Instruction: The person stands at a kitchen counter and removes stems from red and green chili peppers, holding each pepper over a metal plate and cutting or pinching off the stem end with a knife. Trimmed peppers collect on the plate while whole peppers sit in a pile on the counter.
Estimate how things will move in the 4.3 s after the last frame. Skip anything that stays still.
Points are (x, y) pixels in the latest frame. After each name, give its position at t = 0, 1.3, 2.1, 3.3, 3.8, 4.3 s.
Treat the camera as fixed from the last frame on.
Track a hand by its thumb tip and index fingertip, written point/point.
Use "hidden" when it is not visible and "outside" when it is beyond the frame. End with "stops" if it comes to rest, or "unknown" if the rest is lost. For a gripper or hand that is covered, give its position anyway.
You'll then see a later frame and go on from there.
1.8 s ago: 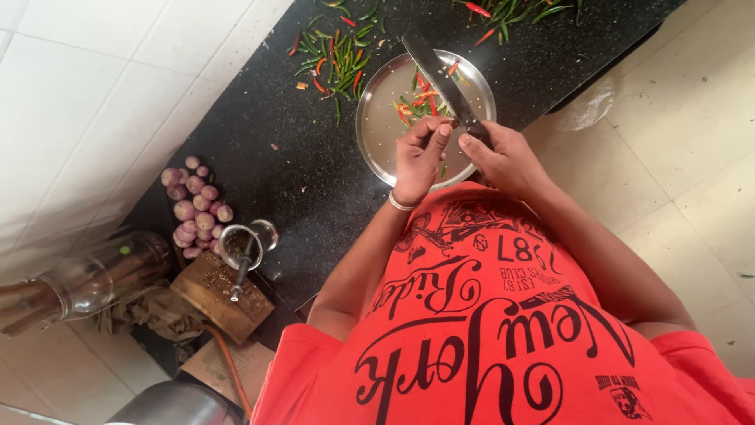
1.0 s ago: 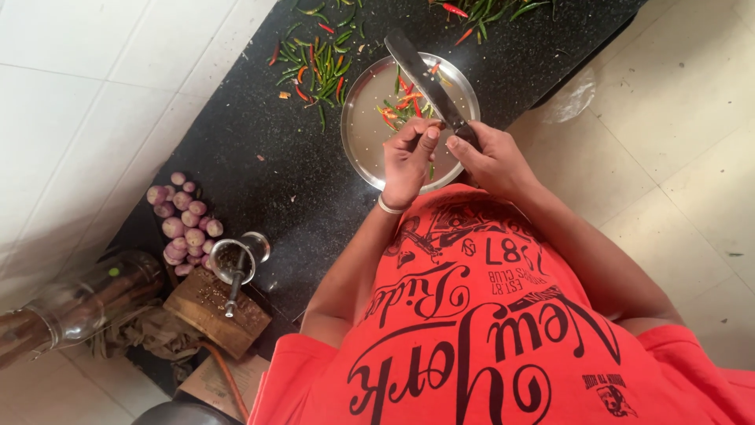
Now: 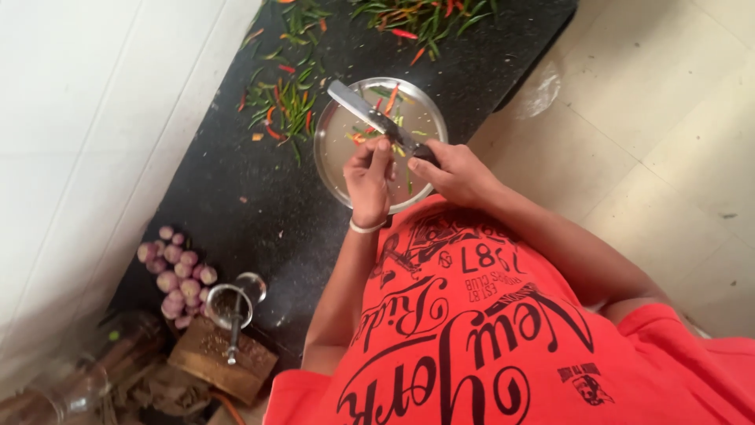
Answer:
black-handled knife: (380, 122) (382, 129) (376, 132) (379, 132) (378, 133) (375, 139)
left hand: (383, 142)/(391, 140) (384, 140)/(391, 145) (374, 137)/(384, 147) (378, 147)/(386, 152) (386, 149)/(396, 156) (366, 144)/(382, 151)
right hand: (414, 163)/(424, 163) (414, 171)/(423, 172) (411, 175)/(419, 172) (411, 173)/(424, 174) (411, 173)/(424, 176) (408, 179)/(422, 178)

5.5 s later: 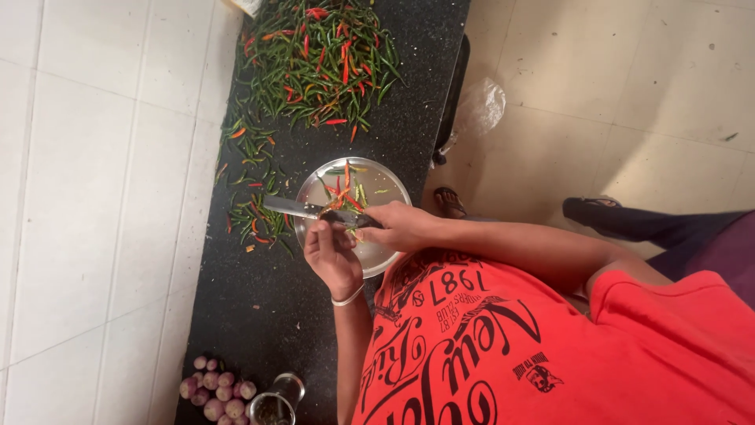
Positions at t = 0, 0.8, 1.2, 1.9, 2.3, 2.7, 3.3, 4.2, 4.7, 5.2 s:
black-handled knife: (319, 213) (332, 226) (336, 227) (356, 200) (363, 190) (346, 191) (309, 221) stops
dark red chili pepper: (229, 223) (229, 223) (229, 223) (229, 223) (215, 199) (247, 221) (324, 231) (329, 224) stops
left hand: (319, 222)/(331, 225) (323, 233)/(333, 237) (320, 232)/(327, 237) (276, 217)/(276, 228) (222, 199)/(211, 200) (247, 224)/(247, 217) (324, 237)/(332, 230) (329, 232)/(334, 225) (329, 230)/(333, 222) (324, 229)/(331, 223)
right hand: (361, 234)/(365, 229) (373, 238)/(378, 228) (376, 238)/(392, 230) (378, 216)/(397, 208) (389, 209)/(411, 203) (374, 213)/(388, 207) (349, 238)/(365, 227) stops

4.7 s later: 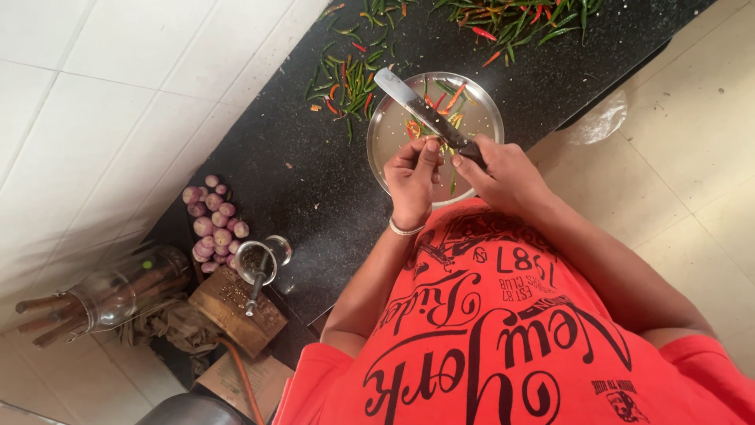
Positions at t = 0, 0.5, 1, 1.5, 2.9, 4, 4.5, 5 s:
black-handled knife: (427, 116) (425, 117) (426, 112) (425, 116) (492, 132) (524, 119) (524, 113) (513, 115)
dark red chili pepper: (434, 138) (429, 135) (439, 138) (434, 138) (475, 149) (501, 137) (497, 126) (494, 121)
left hand: (433, 143)/(438, 139) (426, 140)/(434, 139) (438, 143)/(441, 140) (431, 142)/(438, 141) (478, 143)/(480, 155) (505, 133)/(502, 147) (505, 127)/(504, 137) (498, 116)/(485, 138)
right hand: (456, 160)/(476, 162) (454, 160)/(472, 162) (456, 157)/(476, 163) (455, 160)/(475, 162) (499, 174)/(509, 186) (515, 170)/(515, 183) (514, 165)/(511, 180) (505, 167)/(503, 183)

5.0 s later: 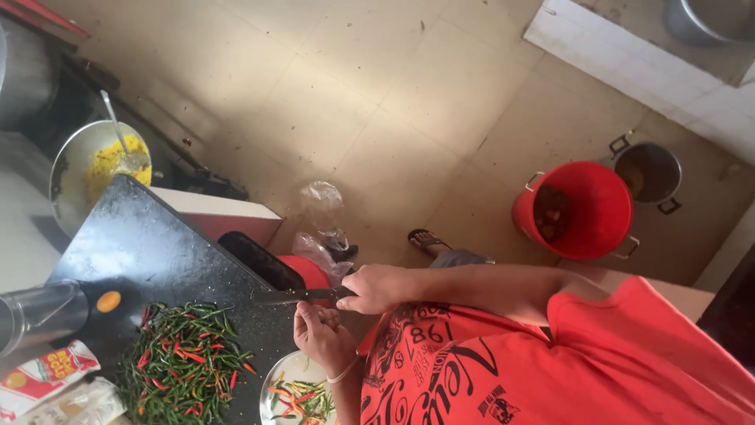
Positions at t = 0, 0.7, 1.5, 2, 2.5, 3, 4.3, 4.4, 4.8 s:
black-handled knife: (301, 295) (303, 302) (293, 319) (295, 322) (296, 323) (294, 325) (292, 335) (296, 336) (302, 350)
dark red chili pepper: (307, 301) (303, 309) (296, 323) (299, 327) (283, 330) (296, 325) (297, 338) (305, 337) (309, 350)
left hand: (300, 305)/(316, 316) (298, 310)/(317, 323) (293, 328)/(310, 334) (294, 331)/(312, 339) (276, 334)/(297, 340) (290, 330)/(311, 332) (291, 344)/(309, 352) (303, 340)/(317, 349) (303, 358)/(312, 337)
right hand: (340, 306)/(359, 296) (340, 312)/(355, 302) (335, 325)/(349, 309) (335, 327)/(351, 312) (332, 329)/(349, 314) (330, 326)/(347, 310) (334, 335)/(349, 316) (336, 337)/(350, 317) (341, 344)/(353, 326)

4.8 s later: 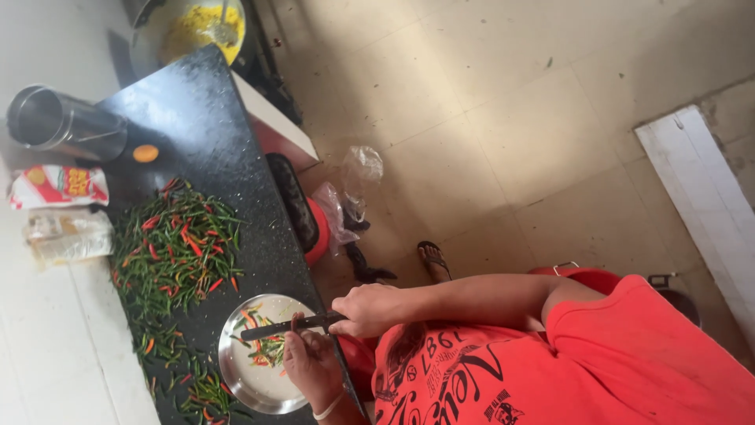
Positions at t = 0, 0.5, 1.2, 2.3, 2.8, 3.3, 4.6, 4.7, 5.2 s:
black-handled knife: (293, 325) (298, 335) (323, 315) (308, 322) (316, 287) (314, 278) (287, 312) stops
dark red chili pepper: (295, 327) (299, 337) (311, 316) (296, 322) (312, 296) hidden hidden hidden hidden
orange chili pepper: hidden hidden hidden (223, 349) (223, 349) hidden (290, 334) (292, 334) (298, 328)
left hand: (287, 333)/(302, 315) (295, 343)/(304, 331) (307, 318)/(319, 305) (297, 328)/(312, 324) (317, 299)/(327, 304) (249, 329)/(233, 330) (300, 332)/(298, 319) (302, 331)/(300, 320) (305, 325)/(305, 316)
right hand: (333, 332)/(348, 319) (335, 339)/(351, 325) (355, 324)/(365, 312) (340, 324)/(361, 321) (353, 296)/(360, 280) (355, 290)/(361, 275) (328, 324)/(340, 315) stops

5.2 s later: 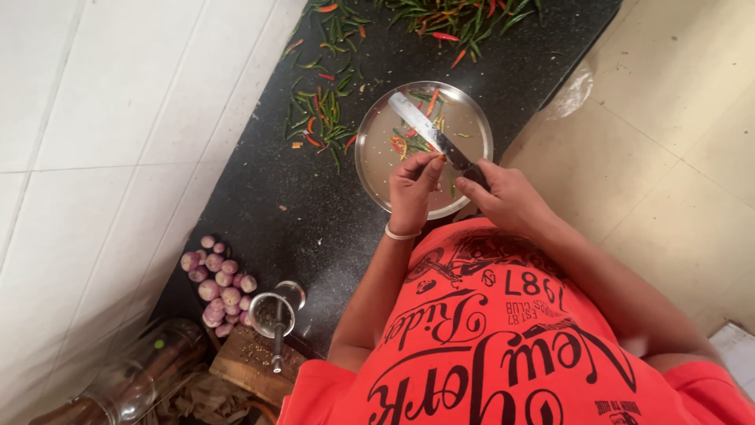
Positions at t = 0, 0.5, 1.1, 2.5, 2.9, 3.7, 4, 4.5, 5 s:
black-handled knife: (436, 139) (429, 146) (432, 152) (427, 145) (427, 148) (430, 156) (424, 161) (430, 158) (442, 161)
orange chili pepper: (441, 158) (428, 152) (425, 153) (427, 150) (428, 151) (430, 145) (428, 148) (397, 155) hidden
left hand: (438, 163)/(442, 156) (420, 151)/(429, 151) (419, 154)/(426, 159) (414, 148)/(425, 158) (419, 156)/(429, 158) (411, 154)/(422, 162) (412, 154)/(421, 169) (398, 158)/(403, 172) (331, 91)/(325, 77)
right hand: (462, 183)/(474, 185) (457, 187)/(472, 186) (456, 187)/(469, 188) (449, 183)/(459, 184) (450, 185)/(459, 184) (450, 188)/(454, 186) (445, 195)/(454, 197) (449, 192)/(457, 204) (459, 195)/(469, 209)

